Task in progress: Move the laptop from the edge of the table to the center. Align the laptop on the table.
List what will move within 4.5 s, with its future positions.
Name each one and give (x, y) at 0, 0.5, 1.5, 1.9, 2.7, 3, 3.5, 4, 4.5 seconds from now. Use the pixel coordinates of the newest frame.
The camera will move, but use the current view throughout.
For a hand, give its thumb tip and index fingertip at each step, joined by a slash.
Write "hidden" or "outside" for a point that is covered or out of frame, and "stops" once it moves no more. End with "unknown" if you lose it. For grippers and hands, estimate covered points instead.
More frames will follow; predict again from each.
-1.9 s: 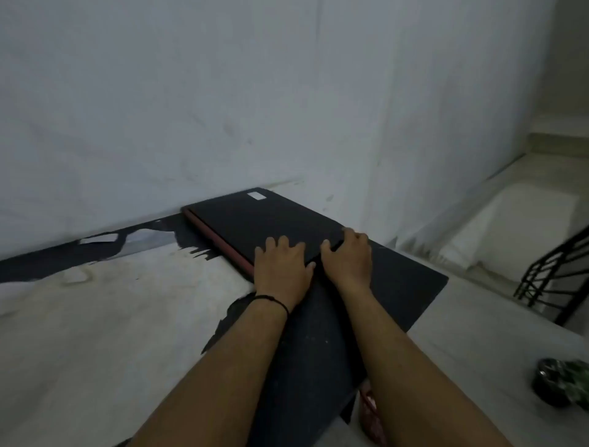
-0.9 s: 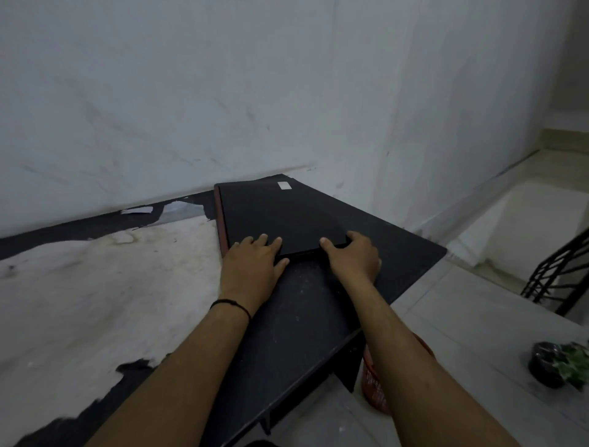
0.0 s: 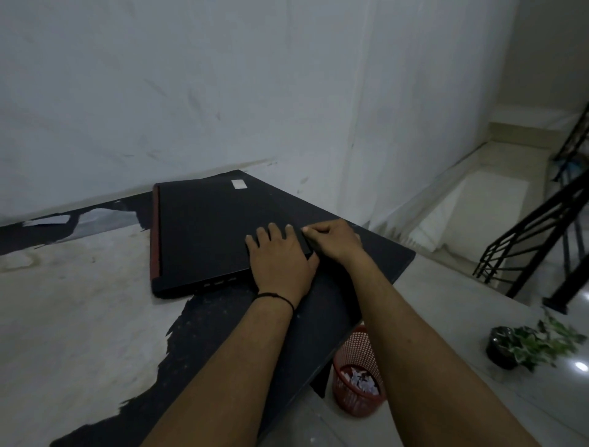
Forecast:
black laptop with red hinge and white sticker: (221, 229) (186, 242) (169, 246) (171, 246) (174, 289) (170, 292) (169, 292) (148, 281) (149, 281)
left hand: (314, 253)/(285, 225) (264, 294)/(246, 254) (265, 227)/(247, 220) (267, 233)/(249, 224) (257, 299)/(236, 260) (227, 302)/(235, 260) (215, 301)/(226, 256) (202, 293)/(211, 250) (160, 311)/(168, 262)
right hand: (302, 228)/(300, 233) (261, 259)/(263, 262) (256, 193)/(261, 195) (252, 198)/(259, 193) (286, 243)/(305, 232) (296, 242)/(314, 234) (310, 258)/(308, 237) (255, 279)/(238, 248) (248, 284)/(222, 245)

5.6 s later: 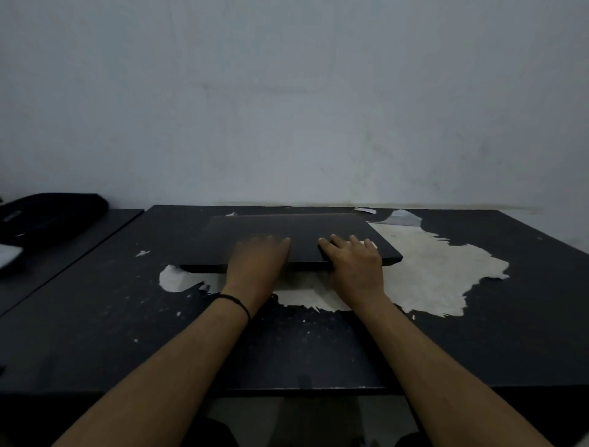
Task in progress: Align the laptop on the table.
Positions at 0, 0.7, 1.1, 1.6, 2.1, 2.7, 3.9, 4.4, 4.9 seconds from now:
black laptop with red hinge and white sticker: (290, 238) (299, 249) (297, 251) (298, 254) (299, 253) (305, 272) (306, 299) stops
left hand: (266, 279)/(283, 232) (296, 280)/(293, 245) (304, 288)/(296, 250) (287, 267)/(273, 255) (241, 263)/(221, 258) (237, 277)/(219, 279) (285, 337)/(276, 313) (309, 354)/(280, 312) (312, 352)/(281, 309)
right hand: (332, 266)/(325, 240) (325, 282)/(329, 254) (315, 288)/(330, 259) (323, 272)/(341, 262) (361, 264)/(383, 258) (382, 291)/(400, 282) (341, 344)/(338, 322) (334, 357)/(335, 318) (336, 354)/(337, 316)

